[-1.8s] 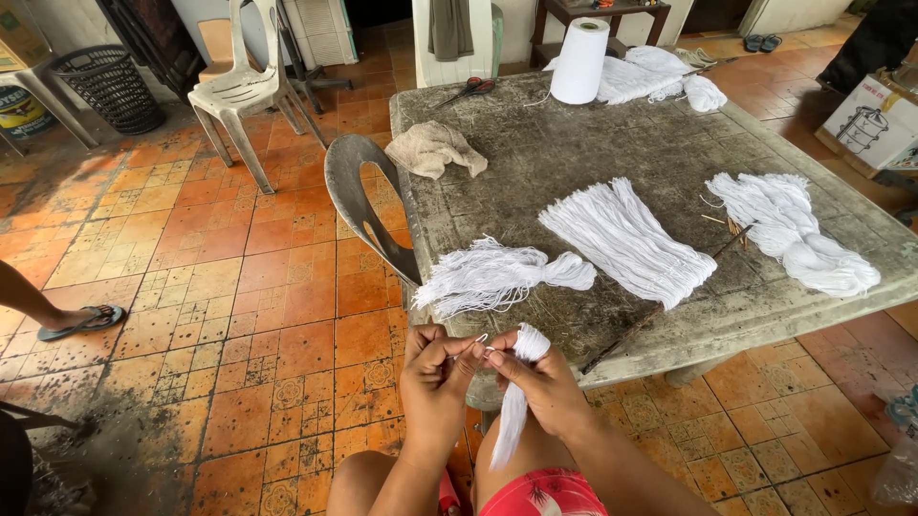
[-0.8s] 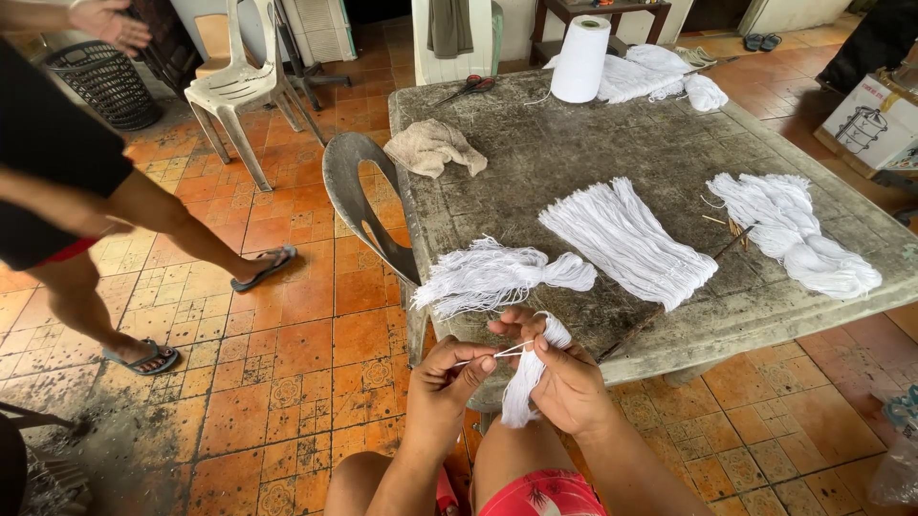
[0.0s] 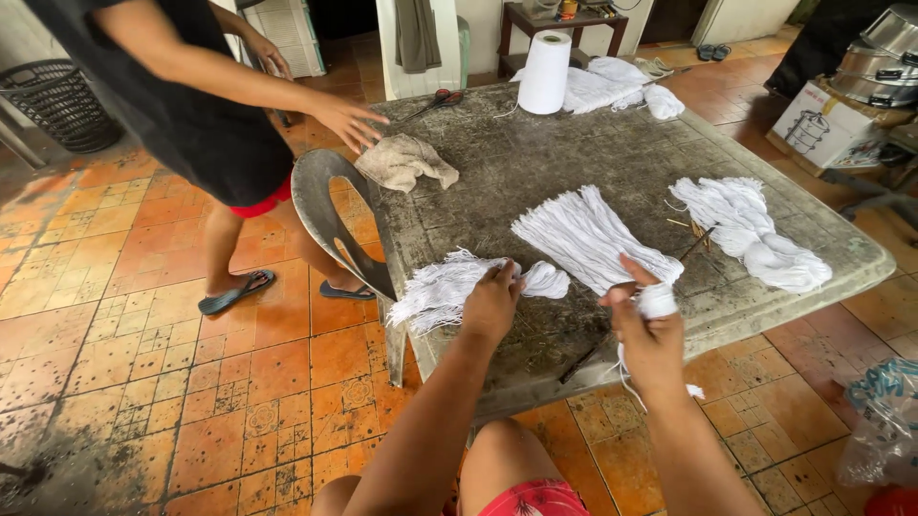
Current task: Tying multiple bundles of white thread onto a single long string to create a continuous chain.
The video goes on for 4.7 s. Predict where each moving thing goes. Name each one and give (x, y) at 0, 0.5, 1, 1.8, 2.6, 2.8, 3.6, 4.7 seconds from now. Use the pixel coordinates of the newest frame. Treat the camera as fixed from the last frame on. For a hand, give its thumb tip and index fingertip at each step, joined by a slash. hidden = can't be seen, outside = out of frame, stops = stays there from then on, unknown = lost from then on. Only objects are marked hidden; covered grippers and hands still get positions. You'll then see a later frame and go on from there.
small folded bunch of white threads: (653, 308) (600, 337) (593, 337) (596, 335) (601, 328) (599, 328) (656, 302) (648, 339)
single white thread strand: hidden hidden hidden hidden hidden hidden (623, 246) (560, 330)
left hand: (520, 283)/(511, 268) (518, 298)/(516, 298) (517, 297)/(518, 297) (518, 296)/(520, 294) (517, 294)/(518, 293) (517, 296)/(519, 293) (507, 288)/(512, 276) (458, 338)/(449, 339)
right hand: (617, 297)/(625, 261) (554, 281)/(554, 277) (532, 284)/(542, 277) (544, 288)/(554, 275) (560, 268)/(560, 262) (545, 275)/(548, 272) (695, 220)/(699, 225) (627, 299)/(624, 306)

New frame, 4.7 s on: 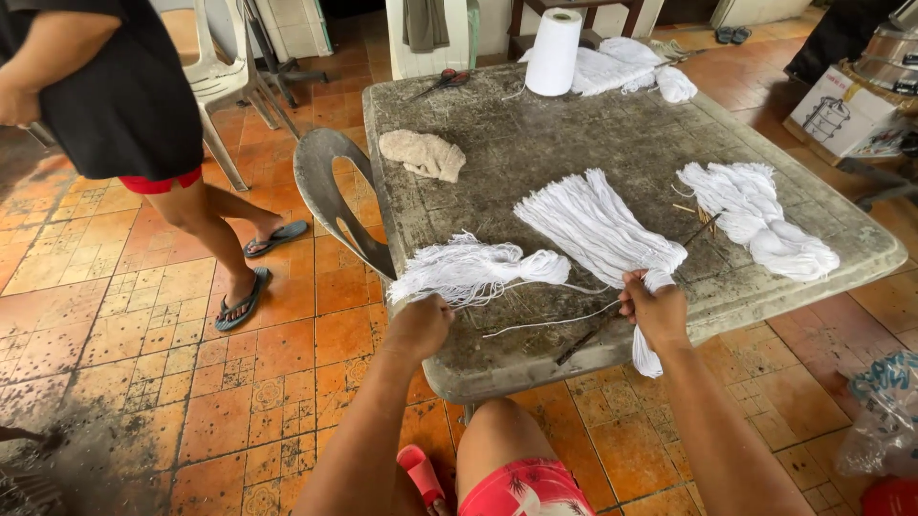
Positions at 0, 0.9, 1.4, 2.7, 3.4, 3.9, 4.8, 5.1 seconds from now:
small folded bunch of white threads: (648, 322) (641, 334) (634, 336) (498, 393) (499, 370) (490, 393) (482, 433) (519, 442)
single white thread strand: (559, 312) (551, 314) (520, 316) (461, 370) (454, 370) (456, 374) hidden hidden
left hand: (456, 318)/(446, 319) (482, 333)/(477, 334) (408, 347)/(403, 346) (452, 376)/(454, 372) (442, 376)/(441, 370) (451, 379)/(455, 382) (482, 410)/(495, 404) (492, 423)/(496, 415)
right hand: (629, 282)/(625, 289) (630, 283)/(625, 289) (630, 298)/(632, 297) (479, 367)/(481, 348) (465, 377)/(458, 379) (465, 384)/(457, 370) (464, 456)/(439, 389) (499, 462)/(494, 443)

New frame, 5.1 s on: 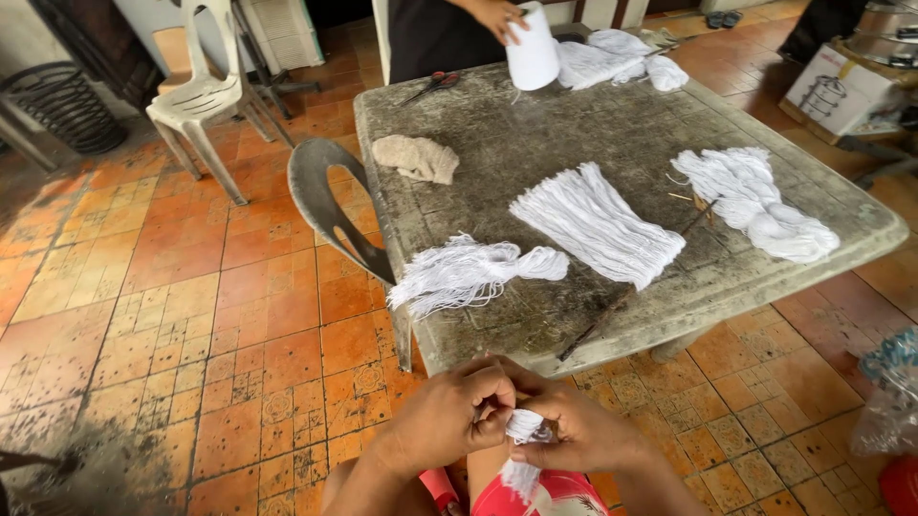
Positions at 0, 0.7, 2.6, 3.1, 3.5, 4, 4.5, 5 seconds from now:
small folded bunch of white threads: (524, 437) (696, 380) (512, 344) (519, 347) hidden hidden hidden hidden
wooden stick draped with white threads: (607, 231) (616, 230) hidden hidden hidden (418, 467) (489, 443) (648, 406)
left hand: (497, 420)/(500, 412) (631, 324)/(603, 292) unknown
right hand: (505, 458)/(500, 440) (695, 370)/(706, 367) (544, 311)/(540, 310) (538, 322)/(540, 312) (475, 377)/(486, 367) (455, 424)/(439, 409) (458, 479)/(433, 393) (615, 427)/(589, 331)

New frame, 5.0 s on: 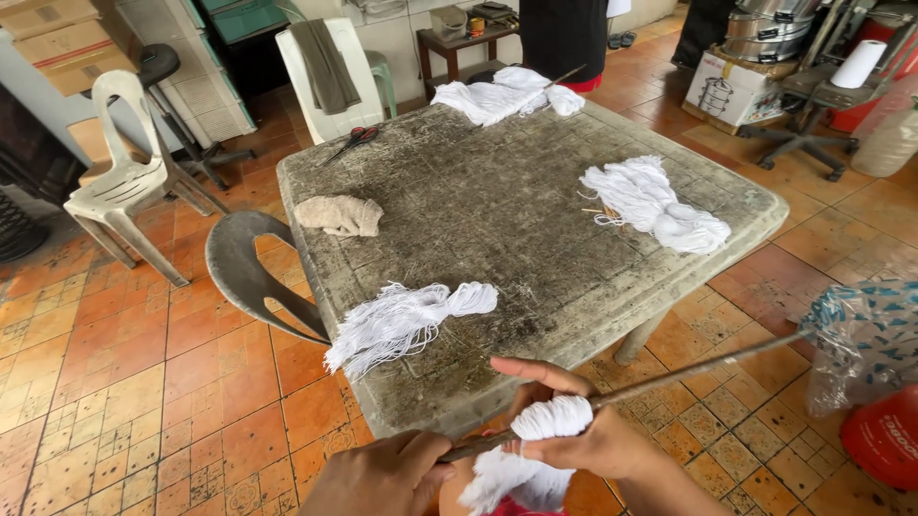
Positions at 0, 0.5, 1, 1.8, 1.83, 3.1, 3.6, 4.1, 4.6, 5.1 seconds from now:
wooden stick draped with white threads: (542, 433) (633, 480) (505, 153) (559, 190) (568, 187) (543, 240) (535, 248) stops
knotted hank of white thread: (406, 321) (406, 321) (406, 321) (406, 321) (406, 321) (406, 321) (408, 331) (386, 338) (246, 315) (406, 316)
left hand: (448, 467)/(442, 455) (543, 486)/(532, 475) (431, 150)/(438, 150) (508, 204)/(523, 183) (505, 190)/(522, 170) (550, 299)/(564, 282) (431, 340)/(437, 329) (442, 346)/(441, 328) (233, 256)/(189, 244) (410, 303)/(420, 287)
right hand: (523, 458)/(493, 365) (652, 504)/(547, 400) (666, 404)/(664, 324) (594, 429)/(596, 383) (591, 432)/(592, 385) (544, 514)/(526, 458) (495, 329)/(490, 305) (470, 332)/(459, 311) (486, 309)/(484, 290) (491, 303)/(495, 284)

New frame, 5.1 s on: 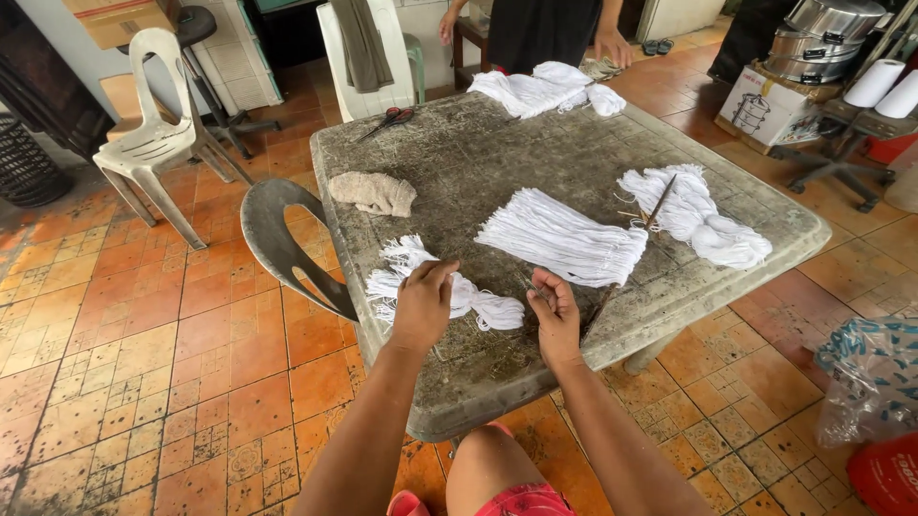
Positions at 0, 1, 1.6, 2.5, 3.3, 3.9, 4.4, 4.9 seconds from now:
knotted hank of white thread: (449, 292) (426, 311) (427, 320) (421, 322) (425, 314) stops
single white thread strand: hidden hidden hidden hidden hidden hidden (545, 315) (619, 391)
left hand: (451, 280)/(462, 266) (470, 328)/(466, 295) (413, 296)/(426, 282) (464, 315)/(466, 295) (463, 318)/(461, 307) (455, 323)/(456, 311) (450, 316)/(454, 310) (447, 314)/(450, 300)
right hand: (531, 290)/(535, 271) (494, 309)/(480, 295) (503, 310)/(495, 315) (666, 356)/(687, 345) (495, 312)/(496, 310) (495, 309)/(497, 309) (589, 319)/(582, 320) (646, 385)/(641, 380)

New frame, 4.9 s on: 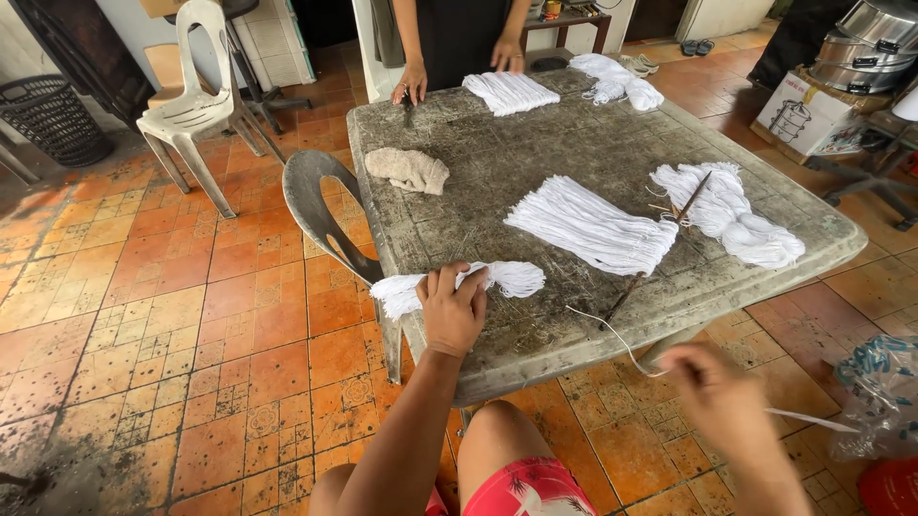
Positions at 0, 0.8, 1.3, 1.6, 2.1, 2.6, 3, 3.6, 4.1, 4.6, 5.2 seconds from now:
single white thread strand: (645, 371) (525, 314) (539, 314) (545, 312) (523, 316) (529, 320) (533, 314) (475, 345) (503, 377) (526, 394) (495, 368)
left hand: (482, 286)/(487, 272) (458, 323)/(451, 327) (470, 324)/(469, 324) (466, 323)/(460, 325) (431, 328)/(431, 333) (442, 336)/(428, 310) (441, 338)/(423, 313) (501, 373)/(517, 353) (503, 384)/(504, 381) (514, 397)/(518, 386) (488, 376)/(486, 369)
right hand: (673, 367)/(668, 361) (589, 290)/(590, 288) (604, 283)/(602, 285) (625, 276)/(623, 266) (603, 281)/(605, 273) (610, 286)/(611, 276) (630, 299)/(647, 266) (501, 377)/(500, 332) (515, 380)/(522, 338) (505, 385)/(500, 390) (507, 370)/(503, 369)

